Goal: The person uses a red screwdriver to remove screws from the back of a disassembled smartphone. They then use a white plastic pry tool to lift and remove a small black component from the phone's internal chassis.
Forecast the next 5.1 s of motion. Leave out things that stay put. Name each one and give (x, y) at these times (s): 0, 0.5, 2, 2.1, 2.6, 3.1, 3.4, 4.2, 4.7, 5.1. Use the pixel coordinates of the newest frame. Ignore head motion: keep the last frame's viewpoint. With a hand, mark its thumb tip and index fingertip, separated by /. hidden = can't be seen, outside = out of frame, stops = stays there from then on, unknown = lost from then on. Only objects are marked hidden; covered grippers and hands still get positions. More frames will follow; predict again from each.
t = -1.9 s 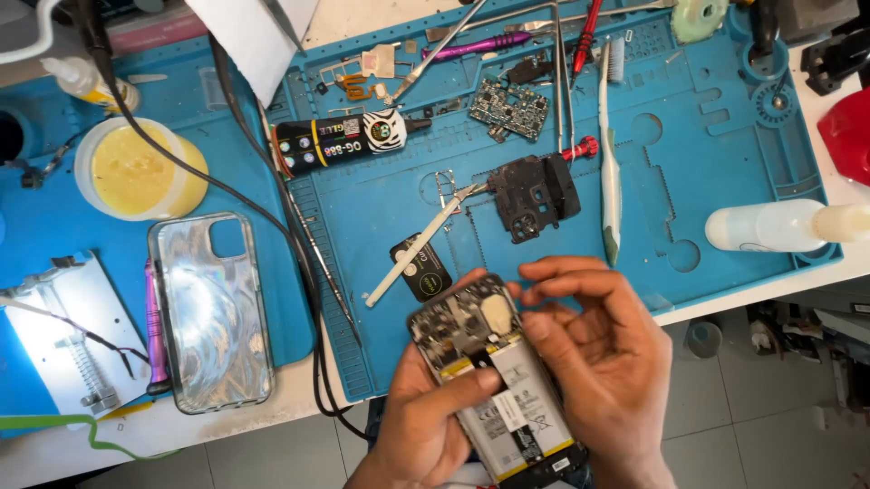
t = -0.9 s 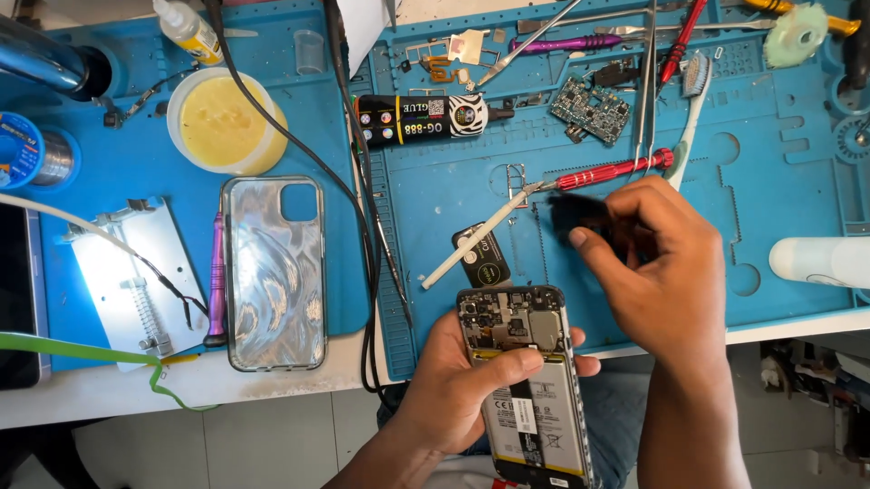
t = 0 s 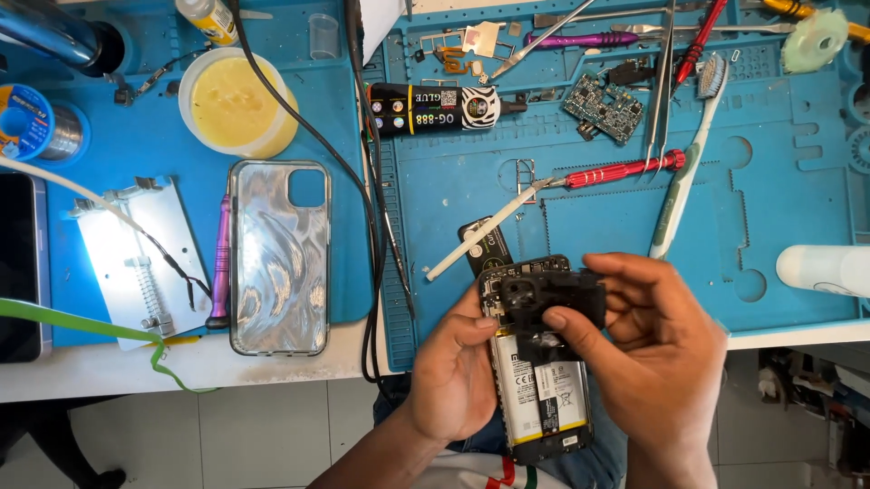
disassembled smartphone: (536, 361) (535, 357) (540, 387) (547, 393) (584, 413) (568, 361) (562, 346) (550, 327) (554, 306) (560, 320)
black motherboard cover: (552, 307) (530, 293) (546, 333) (553, 338) (598, 361) (575, 295) (567, 280) (551, 269) (556, 253) (560, 258)
left hand: (489, 319)/(527, 279) (493, 314)/(534, 260) (526, 340)/(550, 309) (516, 339)/(553, 316) (559, 346)/(599, 319) (522, 278)/(571, 253) (548, 280)/(566, 261) (546, 278)/(550, 245) (536, 276)/(544, 217) (522, 290)/(554, 244)
right hand: (549, 312)/(593, 260) (526, 304)/(560, 261) (571, 323)/(579, 292) (578, 324)/(588, 296) (620, 343)/(629, 319) (592, 278)/(597, 253) (586, 264)/(588, 240) (593, 272)/(586, 244) (597, 252)/(596, 230) (603, 252)/(609, 226)

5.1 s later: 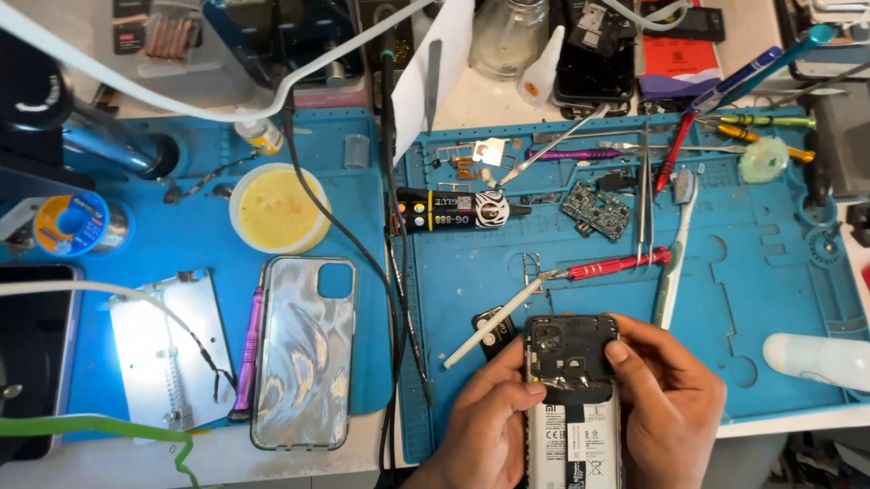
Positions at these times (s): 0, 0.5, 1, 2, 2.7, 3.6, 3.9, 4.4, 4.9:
disassembled smartphone: (574, 410) (565, 403) (483, 447) (467, 458) (496, 419) (493, 423) stops
black motherboard cover: (571, 350) (560, 344) (476, 399) (454, 401) (475, 347) (467, 363) (465, 356) (467, 357) (472, 358)
red precision screwdriver: (612, 265) (612, 265) (612, 265) (617, 276) (587, 261) (669, 335) (650, 328) (632, 286) (648, 292)
left hand: (537, 381)/(562, 334) (538, 360)/(542, 326) (451, 418)/(454, 380) (442, 407)/(459, 360) (454, 376)/(490, 328) (458, 400)/(456, 338) (454, 394)/(452, 332) (458, 395)/(456, 331) (470, 397)/(462, 331)
right hand: (610, 344)/(613, 318) (599, 344)/(613, 313) (737, 354)/(742, 335) (657, 265)/(612, 260) (659, 274)/(596, 246) (672, 341)/(711, 337) (621, 336)/(687, 306) (596, 294)/(691, 233) (610, 303)/(700, 237)

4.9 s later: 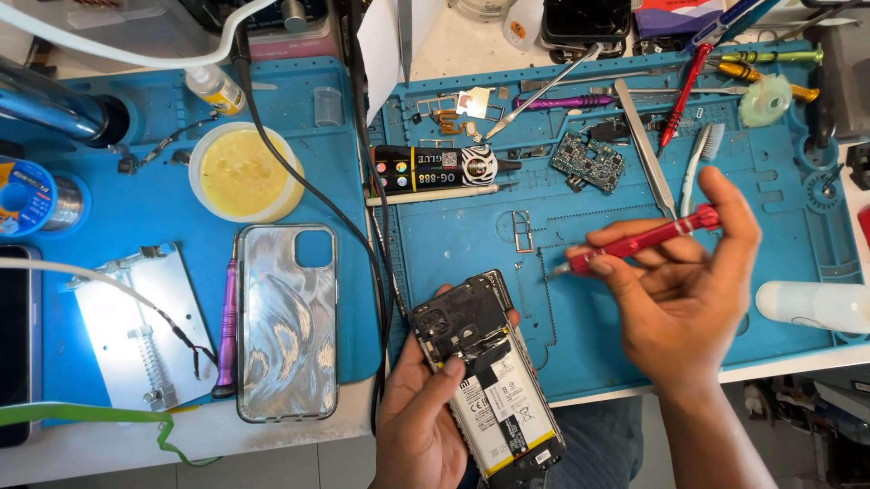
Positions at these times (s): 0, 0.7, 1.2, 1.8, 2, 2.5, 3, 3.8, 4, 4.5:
disassembled smartphone: (487, 384) (527, 385) (527, 383) (519, 384) (523, 383) (525, 386) (524, 384) (528, 381) (530, 380) (519, 378)
black motherboard cover: (459, 318) (510, 316) (509, 314) (509, 312) (506, 314) (507, 316) (507, 311) (510, 310) (513, 311) (486, 310)
red precision screwdriver: (639, 242) (603, 309) (600, 314) (550, 365) (544, 326) (546, 328) (566, 334) (566, 329) (711, 287) (635, 239)
left hand: (458, 358)/(449, 292) (503, 356)/(507, 301) (503, 357)/(506, 297) (511, 362)/(512, 296) (507, 358)/(508, 298) (508, 358)/(508, 295) (508, 358)/(508, 297) (512, 359)/(514, 298) (514, 358)/(521, 301) (505, 374)/(498, 292)
right hand: (601, 255)/(696, 179) (576, 325)/(663, 246) (568, 333)/(661, 259) (544, 387)/(578, 351) (505, 341)/(557, 293) (536, 360)/(576, 291) (538, 340)/(571, 295) (536, 339)/(604, 288) (643, 282)/(778, 252) (584, 253)/(692, 199)

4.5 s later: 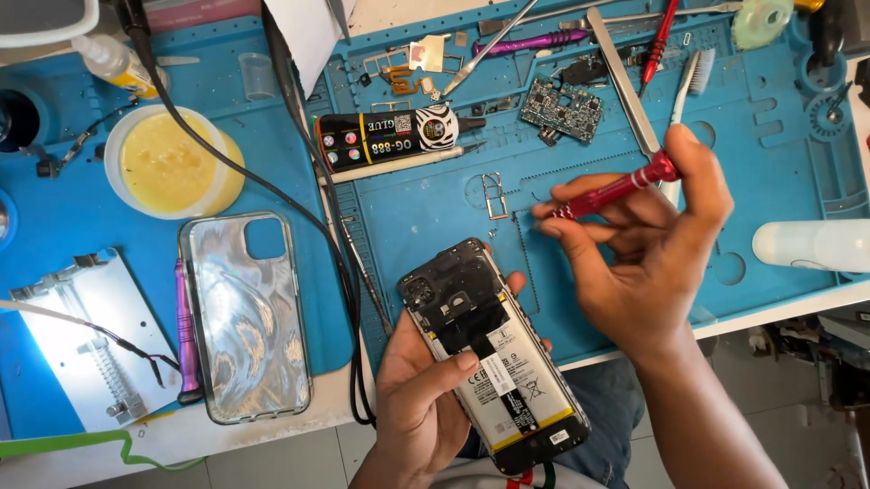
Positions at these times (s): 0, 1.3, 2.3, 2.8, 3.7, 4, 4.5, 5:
disassembled smartphone: (492, 356) (500, 379) (511, 382) (515, 385) (515, 384) (516, 384) (517, 374) (508, 371)
black motherboard cover: (453, 287) (478, 322) (487, 326) (491, 328) (484, 323) (484, 322) (488, 310) (479, 305)
red precision screwdriver: (608, 194) (615, 210) (623, 207) (627, 210) (624, 273) (638, 265) (650, 320) (584, 333)
left hand: (474, 354)/(468, 264) (500, 378)/(509, 261) (509, 382)/(515, 268) (514, 387)/(515, 264) (501, 369)/(505, 266) (494, 368)/(499, 257) (519, 344)/(513, 258) (513, 342)/(506, 258)
right hand: (555, 215)/(666, 142) (572, 229)/(674, 147) (571, 232)/(679, 151) (577, 233)/(682, 153) (561, 283)/(704, 262) (572, 278)/(730, 247) (579, 342)/(732, 301) (536, 360)/(670, 330)

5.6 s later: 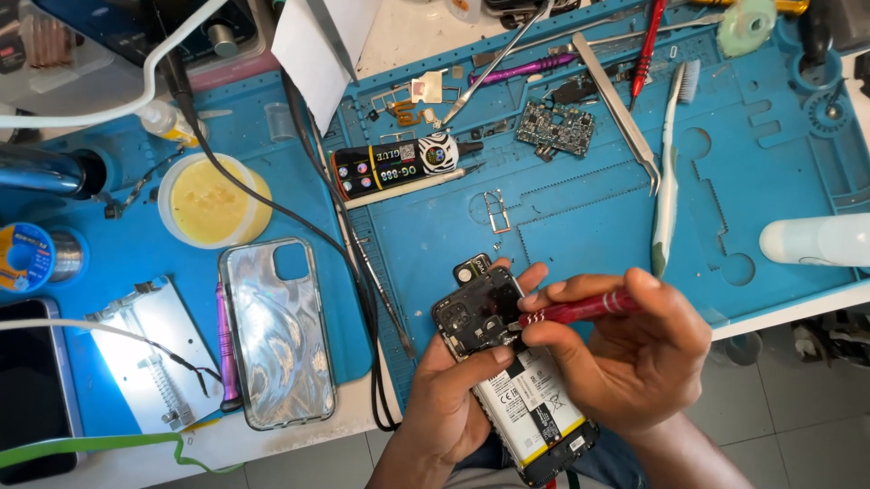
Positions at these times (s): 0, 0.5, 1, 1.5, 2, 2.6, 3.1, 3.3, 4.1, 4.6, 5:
disassembled smartphone: (515, 376) (511, 377) (516, 380) (515, 381) (516, 382) (514, 381) (515, 382) (518, 386) (489, 415) (499, 413) (512, 403)
black motherboard cover: (480, 311) (477, 312) (479, 314) (479, 315) (481, 314) (482, 316) (480, 316) (485, 319) (458, 351) (481, 362) (491, 345)
red precision screwdriver: (578, 310) (558, 317) (536, 328) (544, 321) (553, 347) (555, 334) (542, 349) (556, 340) (564, 236) (607, 240) (639, 261)
left hand: (509, 345)/(507, 266) (505, 347)/(502, 265) (512, 351)/(506, 272) (510, 352)/(503, 277) (512, 350)/(509, 272) (510, 353)/(508, 272) (512, 356)/(507, 272) (515, 360)/(513, 275) (482, 390)/(486, 302) (502, 406)/(505, 297) (511, 389)/(512, 286)
right hand: (529, 334)/(638, 280) (520, 339)/(599, 298) (519, 359)/(570, 312) (541, 349)/(583, 295) (542, 335)/(555, 320) (539, 335)/(561, 332) (546, 351)/(558, 347) (540, 340)/(581, 330) (529, 258)/(597, 191) (576, 268)/(658, 167) (607, 290)/(704, 189)

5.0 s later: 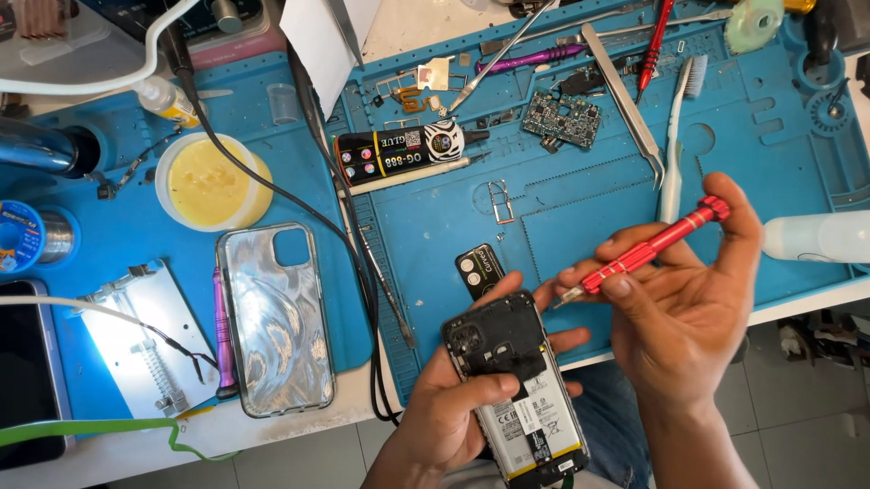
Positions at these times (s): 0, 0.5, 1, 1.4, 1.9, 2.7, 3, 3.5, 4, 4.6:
red precision screwdriver: (646, 251) (634, 273) (626, 249) (617, 242) (626, 250) (626, 254) (622, 262) (593, 284) (587, 281) (583, 268)
right hand: (613, 280)/(712, 181) (595, 303)/(689, 208) (590, 268)/(691, 188) (583, 254)/(681, 184) (578, 265)/(702, 200) (577, 266)/(701, 208) (573, 264)/(699, 223) (546, 286)/(657, 255) (535, 297)/(642, 252) (572, 281)/(625, 227)

